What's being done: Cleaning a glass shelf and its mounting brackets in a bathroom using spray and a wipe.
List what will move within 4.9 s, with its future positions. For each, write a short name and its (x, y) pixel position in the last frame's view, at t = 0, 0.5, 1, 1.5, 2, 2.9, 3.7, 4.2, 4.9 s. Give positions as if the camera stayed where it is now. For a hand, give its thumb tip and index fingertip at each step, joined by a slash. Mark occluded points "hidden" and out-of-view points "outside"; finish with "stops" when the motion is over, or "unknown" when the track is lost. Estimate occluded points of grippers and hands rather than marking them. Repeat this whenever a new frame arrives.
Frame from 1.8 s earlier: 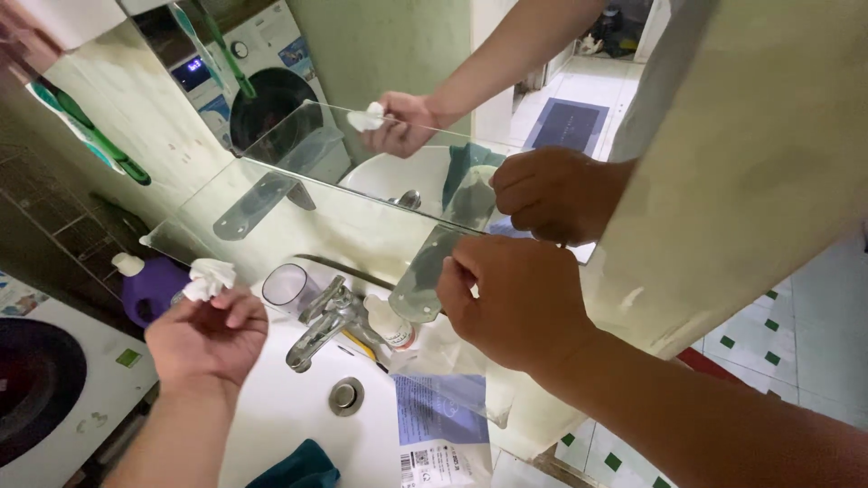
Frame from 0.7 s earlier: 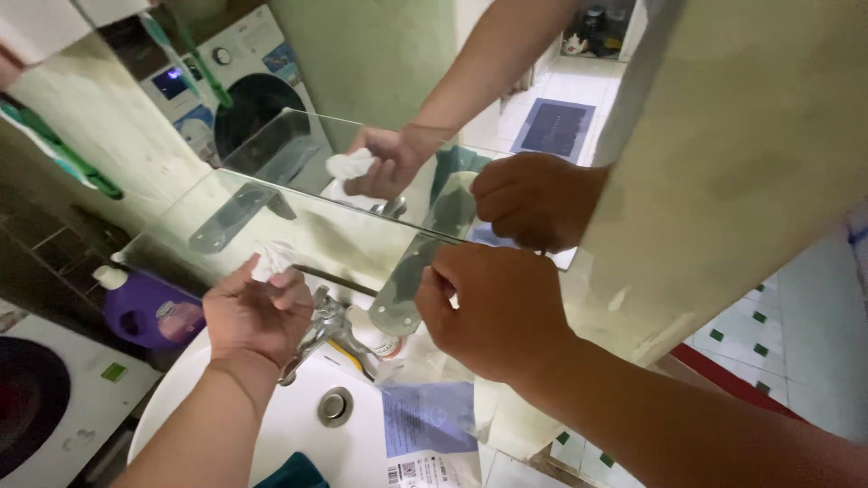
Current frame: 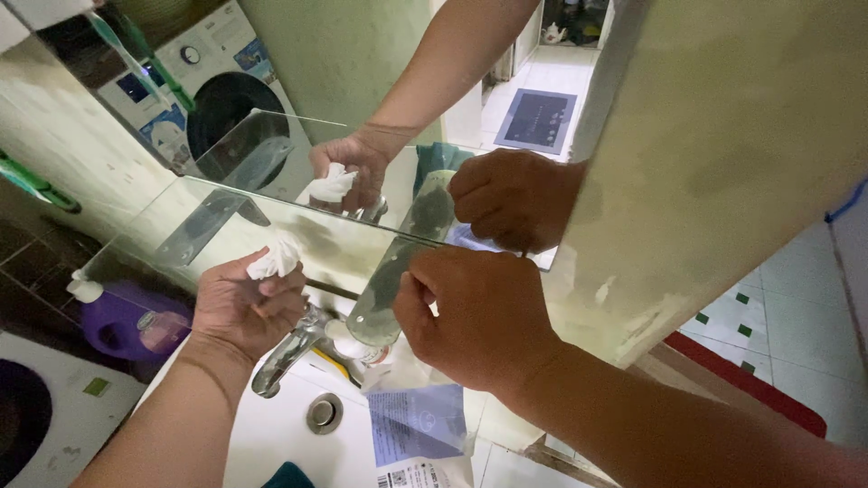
crumpled white wipe: (275, 260) (311, 308) (323, 336) (361, 348) (244, 425) (303, 284) (310, 355) (343, 298) (338, 304)
white spray bottle with red band: (350, 340) (350, 340) (350, 340) (392, 393) outside (418, 233) (446, 239) stops
left hand: (265, 248)/(278, 253) (302, 300)/(316, 297) (307, 330)/(320, 326) (345, 345)/(366, 340) (228, 430)/(248, 421) (283, 276)/(305, 271) (300, 360)/(306, 356) (339, 287)/(340, 281) (343, 319)/(348, 299)
right hand: (407, 286)/(433, 307) (432, 268)/(461, 296) (476, 383)/(463, 354) (395, 401)/(386, 356) outside/(233, 476) (400, 256)/(438, 201) (505, 302)/(483, 303) (449, 312)/(433, 315) (445, 292)/(429, 305)

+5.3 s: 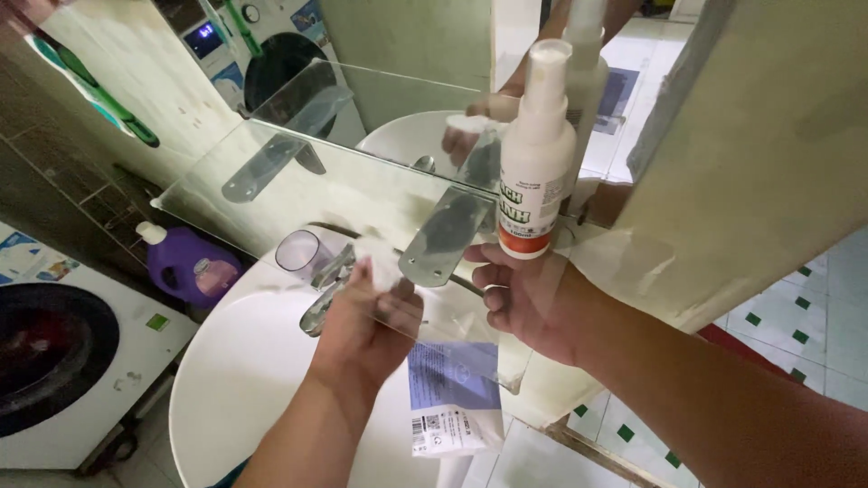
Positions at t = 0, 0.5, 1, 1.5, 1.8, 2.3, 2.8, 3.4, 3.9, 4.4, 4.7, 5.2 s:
crumpled white wipe: (378, 260) (406, 206) (371, 245) (403, 192) (345, 271) (392, 184) (322, 266) (355, 183) (311, 242) (324, 180) (340, 160) (312, 227)
left hand: (391, 271)/(376, 265) (409, 227)/(391, 201) (386, 270)/(362, 245) (401, 217)/(387, 193) (359, 300)/(334, 268) (392, 204)/(375, 185) (327, 290)/(304, 268) (350, 178)/(343, 184) (320, 264)/(299, 231) (320, 187)/(314, 183) (330, 155)/(331, 155) (311, 242)/(299, 219)
right hand: (488, 246)/(473, 261) (482, 254)/(468, 265) (475, 257)/(473, 271) (485, 256)/(471, 266) (473, 259)/(480, 268) (469, 239)/(458, 252) (467, 238)/(459, 250) (479, 236)/(484, 241) (459, 254)/(455, 253) (473, 239)/(467, 250) (478, 240)/(480, 247) (469, 252)/(464, 261)

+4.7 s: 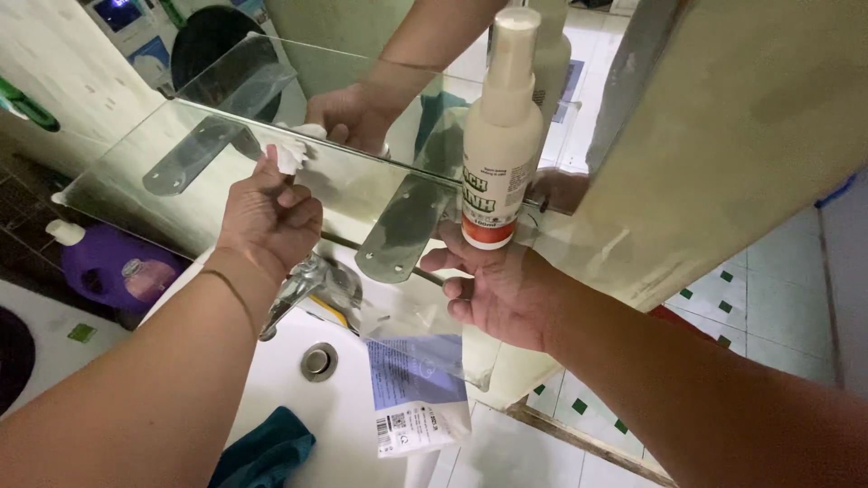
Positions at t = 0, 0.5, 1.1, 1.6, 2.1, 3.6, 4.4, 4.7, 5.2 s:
crumpled white wipe: (287, 153) (259, 227) (275, 211) (286, 232) (305, 234) (343, 251) (282, 358) (310, 350) (358, 384)
left hand: (275, 148)/(277, 148) (260, 243)/(245, 219) (267, 217)/(258, 203) (291, 254)/(272, 220) (304, 240)/(296, 227) (340, 272)/(328, 244) (274, 385)/(262, 355) (300, 353)/(287, 355) (350, 392)/(339, 379)
right hand: (436, 233)/(439, 240) (427, 247)/(424, 255) (431, 249)/(438, 252) (453, 248)/(438, 256) (457, 257)/(445, 264) (462, 260)/(444, 266) (432, 315)/(410, 322) (420, 330)/(400, 341) (422, 347)/(399, 350)

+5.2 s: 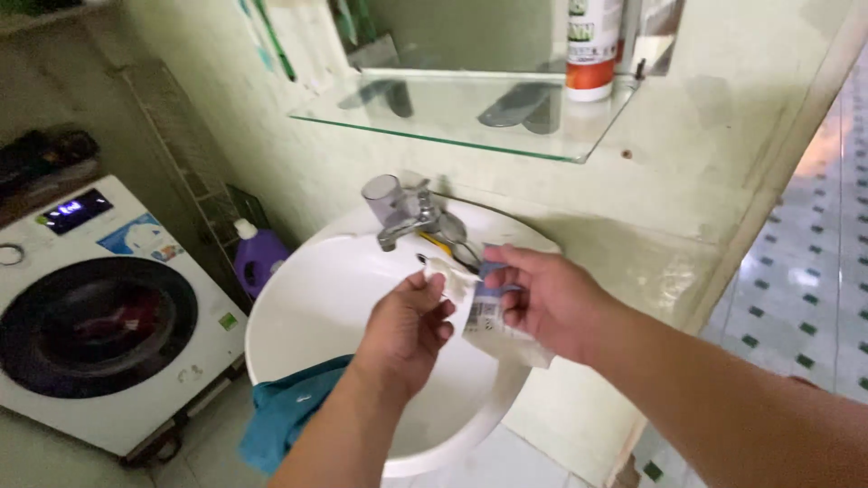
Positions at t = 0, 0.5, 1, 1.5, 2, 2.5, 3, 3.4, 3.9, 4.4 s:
crumpled white wipe: (446, 281) (435, 324) (439, 386) (425, 387) (428, 320) (469, 266) (428, 240) (441, 188) (480, 144) (437, 224)
blue and white plastic pouch: (502, 319) (502, 319) (502, 319) (502, 319) (515, 278) (498, 248) (494, 261) (495, 238) (501, 224) (501, 224)
left hand: (440, 283)/(431, 275) (427, 321)/(427, 310) (424, 388)/(427, 373) (409, 393)/(413, 373) (418, 329)/(416, 310) (465, 261)/(465, 258) (418, 241)/(421, 240) (432, 200)/(427, 190) (470, 142)/(466, 158) (432, 216)/(434, 225)
right hand: (505, 249)/(484, 259) (504, 283)/(488, 281) (513, 363)/(497, 358) (520, 367)/(499, 356) (558, 284)/(577, 293) (538, 244)/(537, 223) (526, 209)/(522, 213) (527, 220)/(515, 232) (537, 226)/(517, 237) (530, 227)/(517, 241)

